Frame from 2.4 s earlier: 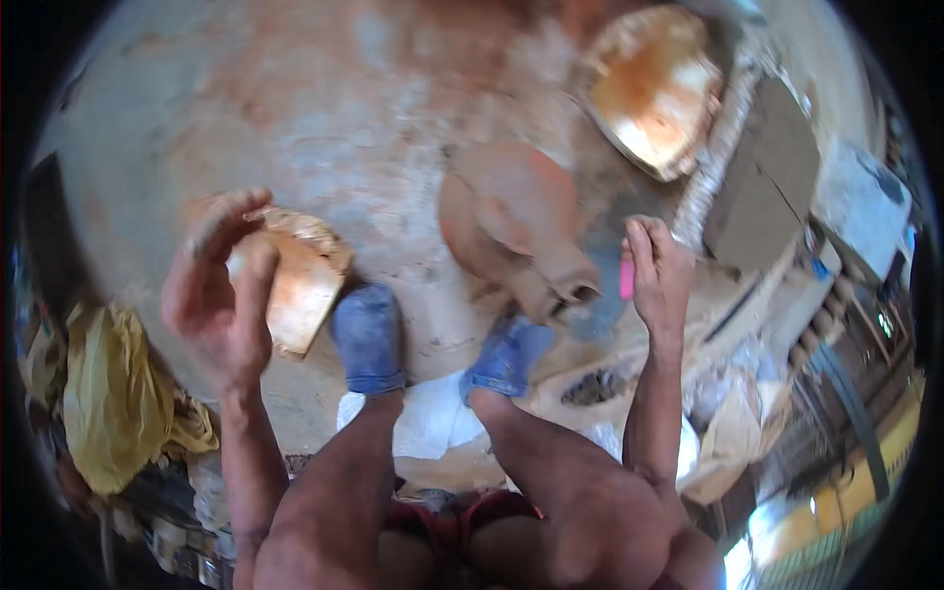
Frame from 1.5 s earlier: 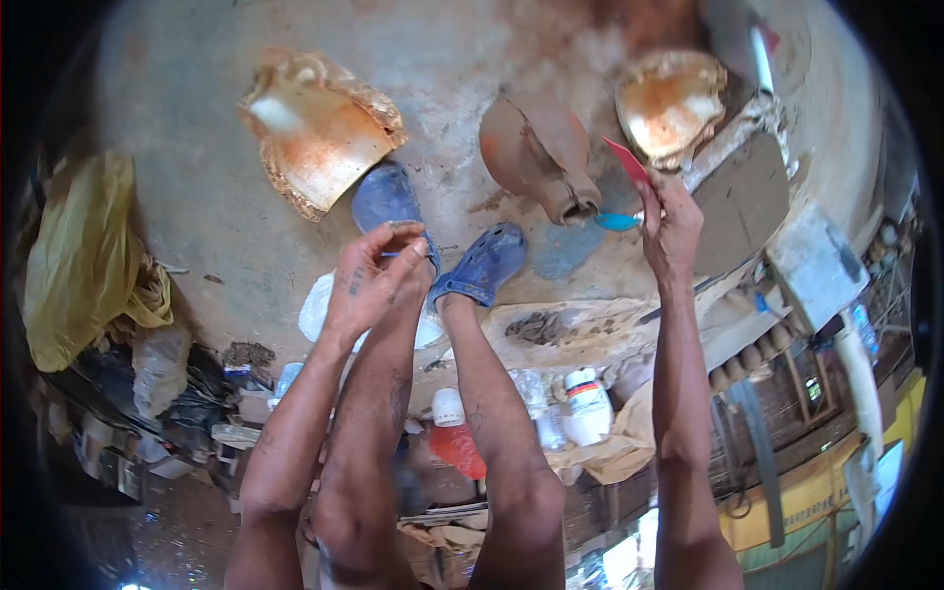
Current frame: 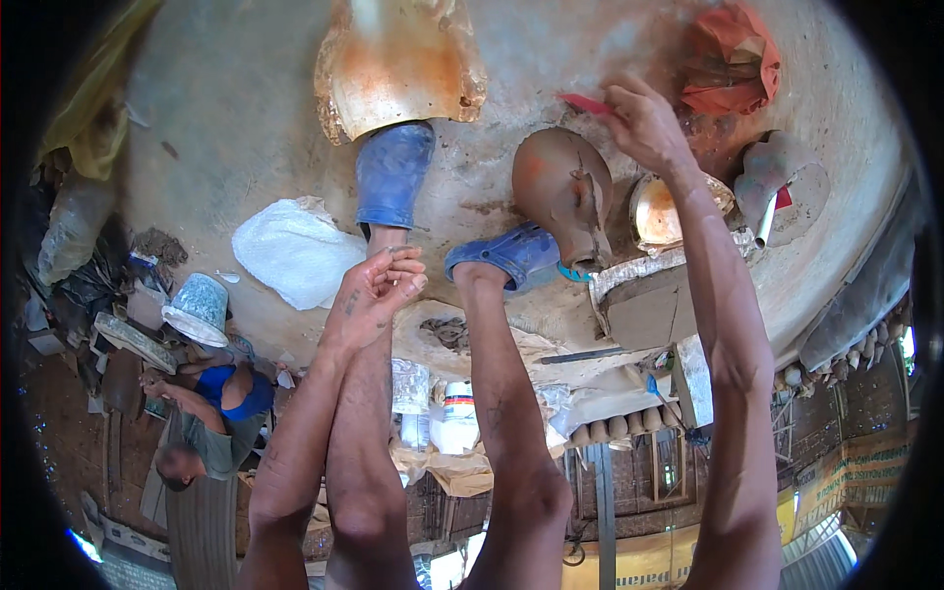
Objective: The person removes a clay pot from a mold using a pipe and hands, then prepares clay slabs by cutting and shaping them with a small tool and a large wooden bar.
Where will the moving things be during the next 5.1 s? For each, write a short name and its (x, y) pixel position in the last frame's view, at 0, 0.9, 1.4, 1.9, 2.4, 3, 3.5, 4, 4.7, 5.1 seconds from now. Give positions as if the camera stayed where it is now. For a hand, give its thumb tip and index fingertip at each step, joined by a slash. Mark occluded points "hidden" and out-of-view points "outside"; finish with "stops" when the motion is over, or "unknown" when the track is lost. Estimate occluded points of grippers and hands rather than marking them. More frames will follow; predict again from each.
wet clay jug: (563, 192) (563, 192) (570, 193) (560, 190) (642, 415) hidden hidden hidden hidden hidden
pink plastic scraper: (587, 105) (516, 368) (589, 262) (604, 245) stops
left hand: (417, 281)/(416, 255) (513, 155)/(494, 158) (540, 128)/(552, 145) (542, 130)/(552, 146) (575, 343)/(578, 302) unknown
right hand: (605, 115)/(610, 105) (510, 368)/(512, 372) (584, 273)/(589, 277) (607, 168)/(586, 161) (698, 436)/(706, 356) unknown

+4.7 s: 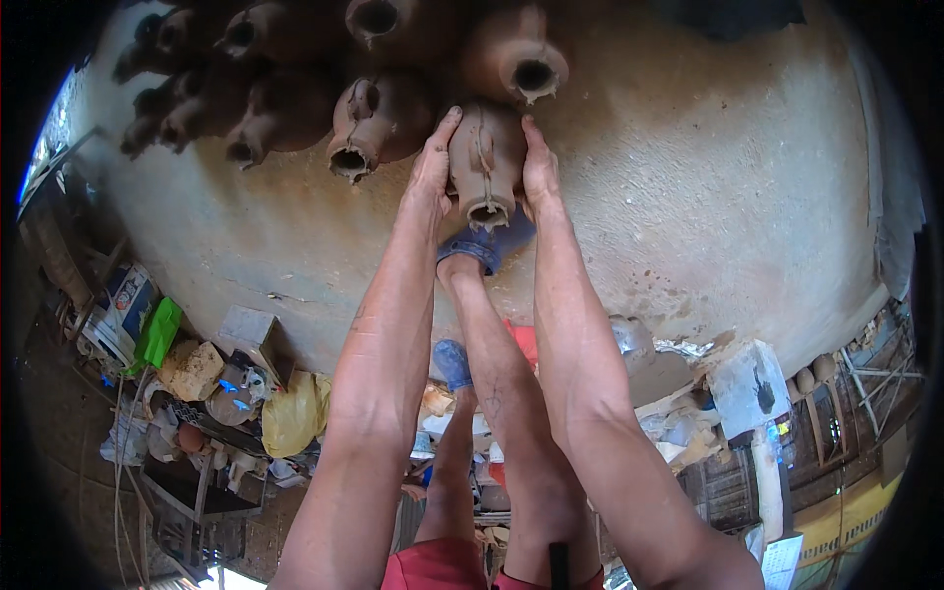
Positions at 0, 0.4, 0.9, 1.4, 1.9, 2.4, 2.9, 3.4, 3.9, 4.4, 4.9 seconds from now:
plaster mold half: (437, 398) (437, 398) (437, 398) (437, 398) (437, 398) (437, 398) (437, 398) (437, 398) (437, 398) (435, 390) (474, 374)
left hand: (455, 107)/(478, 124) (449, 109)/(474, 128) (450, 191)/(456, 163) (410, 271)/(397, 223) (322, 401)/(336, 395) (422, 433)/(410, 395) (382, 488)/(373, 473) (462, 487)/(453, 469) (437, 451)/(425, 438) (426, 387)/(420, 377) (461, 367)/(459, 363)
right hand: (528, 118)/(515, 133) (531, 117)/(508, 130) (545, 200)/(523, 173) (570, 317)/(566, 295) (433, 481)/(433, 480) (417, 496)/(410, 495) (497, 486)/(493, 485) (545, 484)/(543, 482) (546, 438)/(547, 431) (497, 340)/(520, 332) (537, 358)/(545, 359)

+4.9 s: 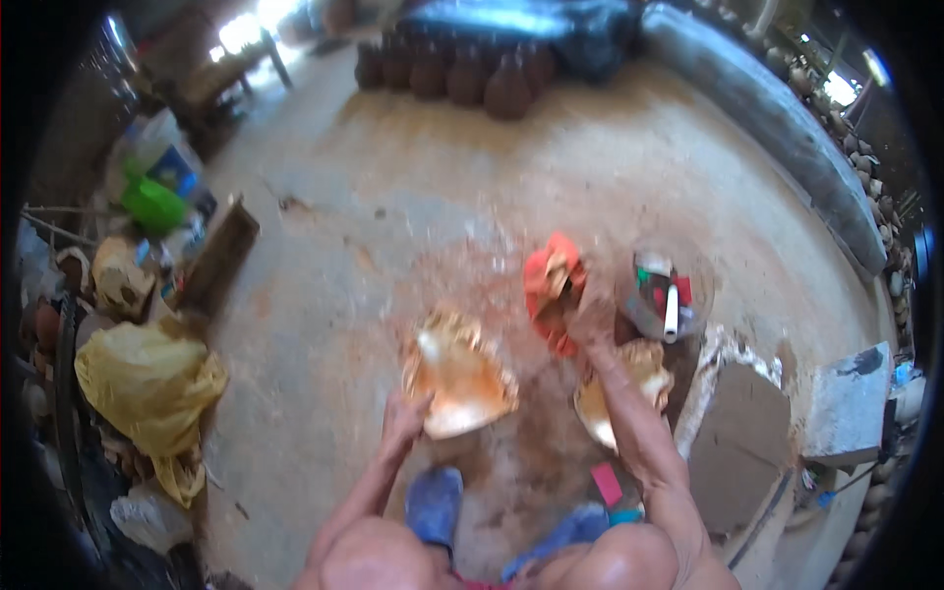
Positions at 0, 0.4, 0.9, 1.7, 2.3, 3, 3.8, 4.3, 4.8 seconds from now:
plaster mold half: (459, 376) (482, 370) (487, 382) (498, 384) (492, 365) stops
plaster mold half: (622, 394) (622, 394) (622, 394) (622, 394) (622, 394) (613, 400) (613, 419) (606, 427) (606, 427)
orange cloth bundle: (558, 292) (553, 374) (496, 364) (503, 334) (527, 398) (623, 385) (637, 386) (623, 367) (531, 249)
left hand: (432, 392)/(430, 398) (457, 373)/(453, 373) (440, 354)/(471, 353) (456, 350)/(472, 353) (460, 348)/(473, 346) (597, 379)/(600, 338) (576, 430)/(574, 401) (560, 425)/(562, 404) (457, 376)/(440, 340)
right hand: (567, 291)/(578, 267) (575, 365)/(573, 331) (503, 375)/(502, 341) (509, 352)/(510, 323) (544, 412)/(549, 371) (639, 387)/(655, 372) (651, 386)/(670, 374) (626, 353)/(654, 333) (534, 260)/(556, 229)

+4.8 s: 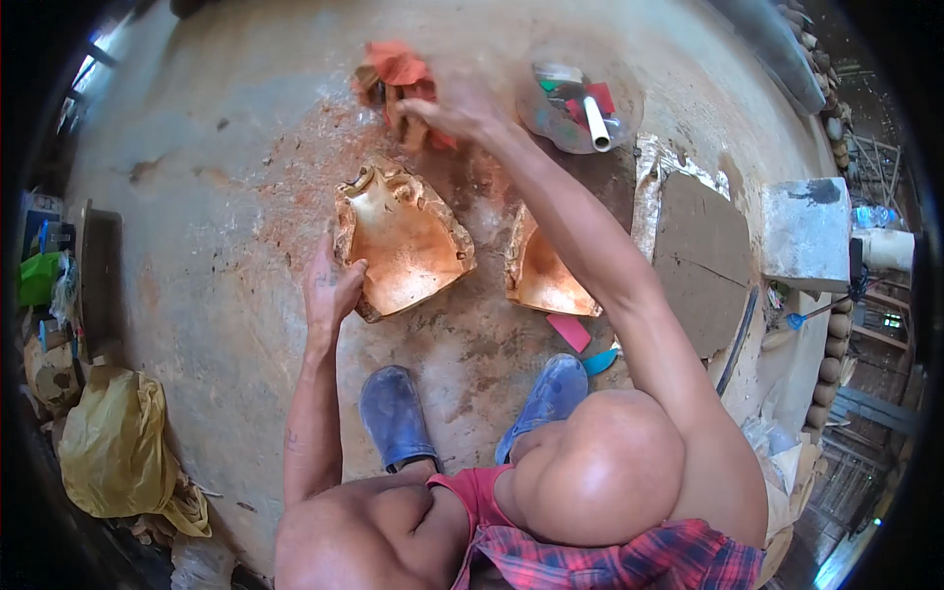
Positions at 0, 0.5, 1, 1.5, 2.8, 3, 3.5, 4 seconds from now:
pink plastic scraper: (569, 330) (569, 330) (569, 330) (569, 330) (597, 87) (664, 129) (763, 223) (679, 164)
plaster mold half: (400, 242) (322, 283) (317, 288) stops
plaster mold half: (546, 265) (563, 248) (499, 245) (493, 268) stops
teal curved scraper: (600, 361) (600, 361) (600, 361) (593, 310) (577, 239) stops
left hand: (362, 263)/(330, 231) (277, 269)/(247, 241) (449, 264)/(430, 209) (434, 284)/(422, 219) (436, 317)/(401, 269) (432, 308)/(402, 262) (469, 235)/(445, 167) (546, 290)/(547, 222)
right hand: (402, 100)/(420, 58) (583, 279)/(601, 261) (584, 301)/(597, 297) (599, 306)/(610, 303) (585, 107)/(588, 107) (585, 98)/(592, 101) (747, 226)/(745, 232) (655, 180)/(653, 182)

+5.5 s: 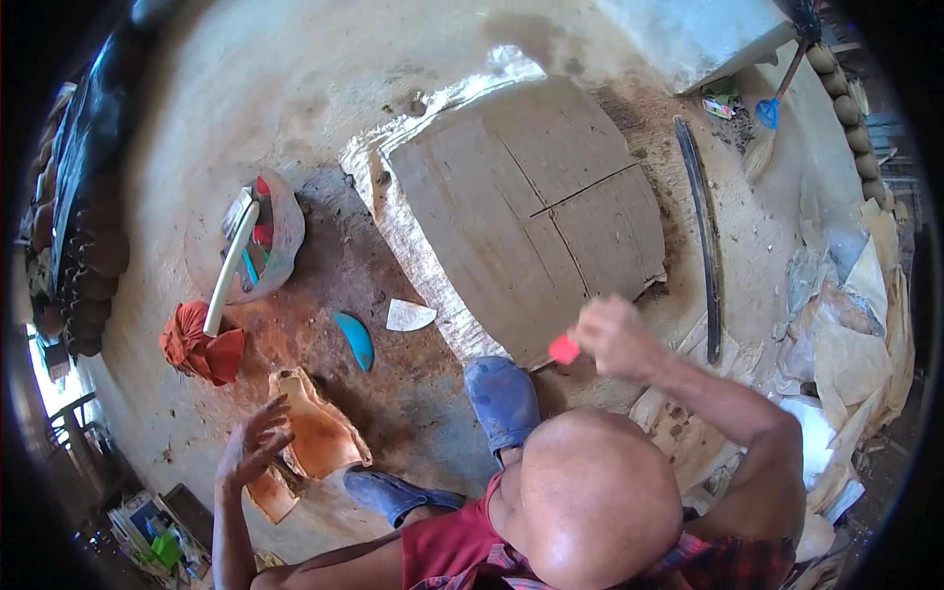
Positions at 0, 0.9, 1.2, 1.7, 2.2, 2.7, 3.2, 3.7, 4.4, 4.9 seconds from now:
pink plastic scraper: (565, 348) (543, 154) (524, 184) (574, 130) (640, 289) (550, 94) (638, 267) (592, 286) (469, 118) (543, 355)
left hand: (291, 437)/(282, 398) (285, 436)/(274, 391) (247, 427)/(235, 386) (277, 435)/(271, 397) (258, 435)/(251, 403) (270, 444)/(259, 406) (279, 444)/(274, 403) (277, 464)/(270, 417) (292, 457)/(285, 416) (272, 454)/(269, 409)
right hand: (588, 341)/(581, 335) (577, 153)/(562, 152) (553, 175)/(543, 182) (603, 131)/(588, 128) (658, 287)/(650, 287) (576, 91)/(560, 90) (658, 266)/(644, 264) (604, 304)/(601, 296) (492, 121)/(485, 120) (562, 360)/(548, 358)

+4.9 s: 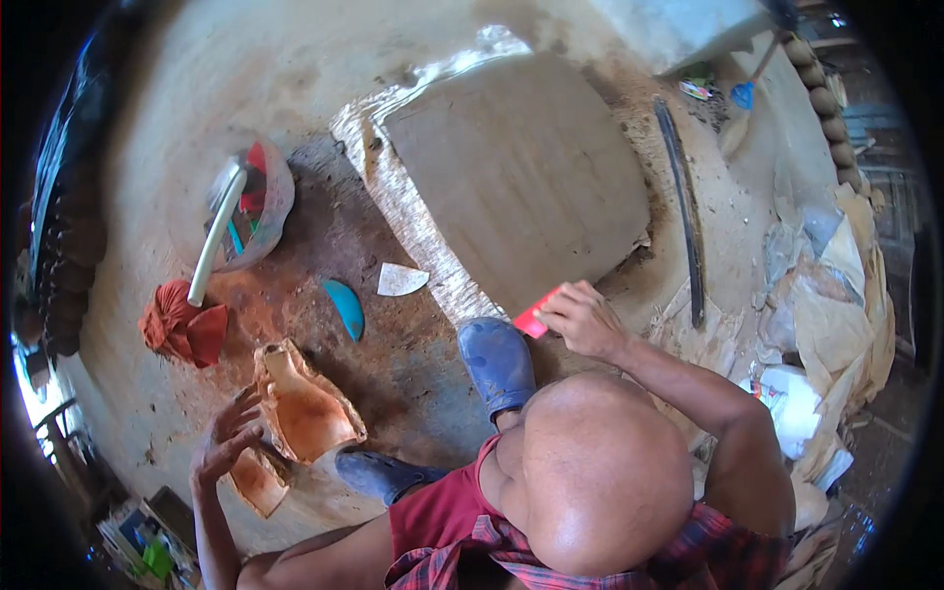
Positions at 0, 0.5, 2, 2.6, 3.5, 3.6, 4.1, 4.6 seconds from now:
pink plastic scraper: (535, 316) (529, 246) (588, 302) (697, 292) (703, 299) (692, 286) (729, 196) (670, 373)
long dark wooden bar: (687, 209) (687, 209) (687, 209) (685, 203) (687, 173) (681, 183) (666, 242) (699, 251)
left hand: (260, 436)/(253, 389) (234, 438)/(223, 390) (328, 347)/(348, 268) (327, 328)/(332, 261) (674, 245)/(672, 241) (660, 246)/(661, 251) (613, 278)/(607, 290) (639, 279)/(638, 280)
right hand: (555, 320)/(541, 317) (550, 245)/(536, 240) (596, 319)/(598, 315) (692, 303)/(706, 295) (690, 286)/(696, 274) (679, 278)/(686, 253) (727, 194)/(726, 188) (668, 370)/(665, 378)

